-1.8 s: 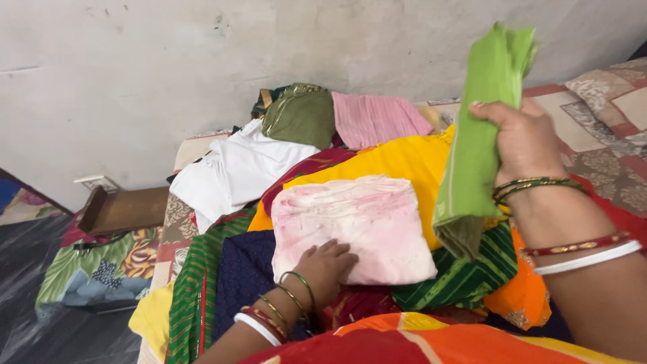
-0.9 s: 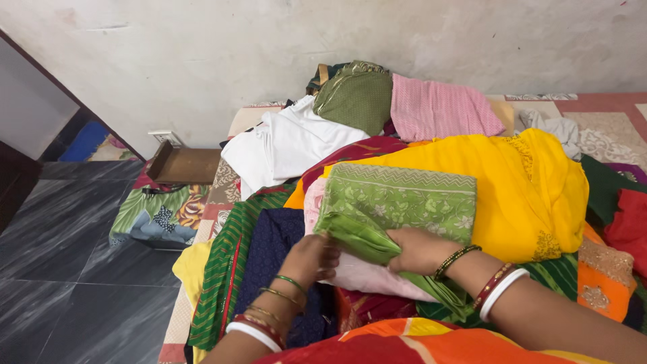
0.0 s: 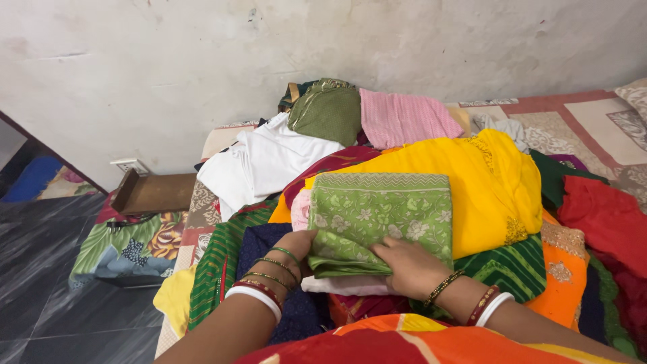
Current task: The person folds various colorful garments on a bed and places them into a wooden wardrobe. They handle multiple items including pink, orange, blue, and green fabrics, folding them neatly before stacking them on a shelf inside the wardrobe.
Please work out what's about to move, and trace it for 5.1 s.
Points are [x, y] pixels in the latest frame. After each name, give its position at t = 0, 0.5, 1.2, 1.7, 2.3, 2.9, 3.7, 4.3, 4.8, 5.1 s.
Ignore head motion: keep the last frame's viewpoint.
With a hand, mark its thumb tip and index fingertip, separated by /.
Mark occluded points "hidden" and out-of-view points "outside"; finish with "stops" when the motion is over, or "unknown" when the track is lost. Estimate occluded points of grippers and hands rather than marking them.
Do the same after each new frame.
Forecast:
folded light green floral cloth: [380, 222] [378, 226] [379, 226] [379, 225] [378, 225] [378, 226] [388, 177] [610, 256] [620, 252] outside
folded pale pink and white cloth: [346, 284] [346, 284] [346, 284] [346, 284] [346, 284] [346, 284] [346, 284] [346, 284] [417, 196] [485, 208]
left hand: [317, 230]/[326, 236] [314, 249]/[326, 246] [315, 247]/[327, 242] [315, 247]/[328, 243] [320, 252]/[334, 244] [323, 226]/[332, 226] [333, 167]/[331, 146] [400, 276]/[411, 222] [398, 235]/[406, 212] [439, 174]/[437, 174]
right hand: [391, 285]/[374, 250] [385, 281]/[368, 252] [389, 279]/[368, 253] [392, 278]/[368, 253] [384, 286]/[368, 255] [394, 284]/[378, 260] [457, 206]/[451, 194] outside outside/[635, 196] outside

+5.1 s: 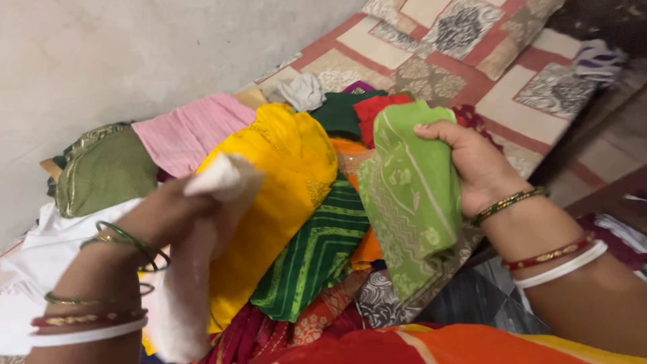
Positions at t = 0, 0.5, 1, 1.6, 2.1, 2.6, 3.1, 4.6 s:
folded light green floral cloth: [412, 192] [566, 358] outside hidden hidden hidden hidden hidden
folded pale pink and white cloth: [200, 253] [352, 333] outside outside outside outside outside outside
left hand: [206, 206]/[214, 201] [286, 174]/[330, 142] [575, 351]/[617, 344] outside outside outside outside unknown
right hand: [421, 129]/[395, 137] [554, 227]/[509, 204] outside outside outside unknown

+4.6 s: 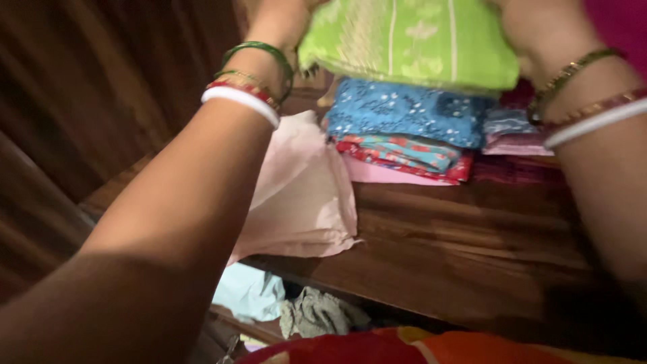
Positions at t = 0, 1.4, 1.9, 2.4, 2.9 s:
folded light green floral cloth: [409, 38] [389, 51] [304, 71] stops
folded pale pink and white cloth: [295, 192] [295, 192] [224, 178] [203, 192] [187, 194]
left hand: outside/[331, 9] [419, 90]/[420, 53] [179, 166]/[152, 153] [65, 180]/[139, 158] [39, 205]/[118, 158]
right hand: [466, 16]/[476, 0] [409, 115]/[431, 68] [264, 172]/[272, 152] [234, 185]/[249, 162] [232, 182]/[235, 166]

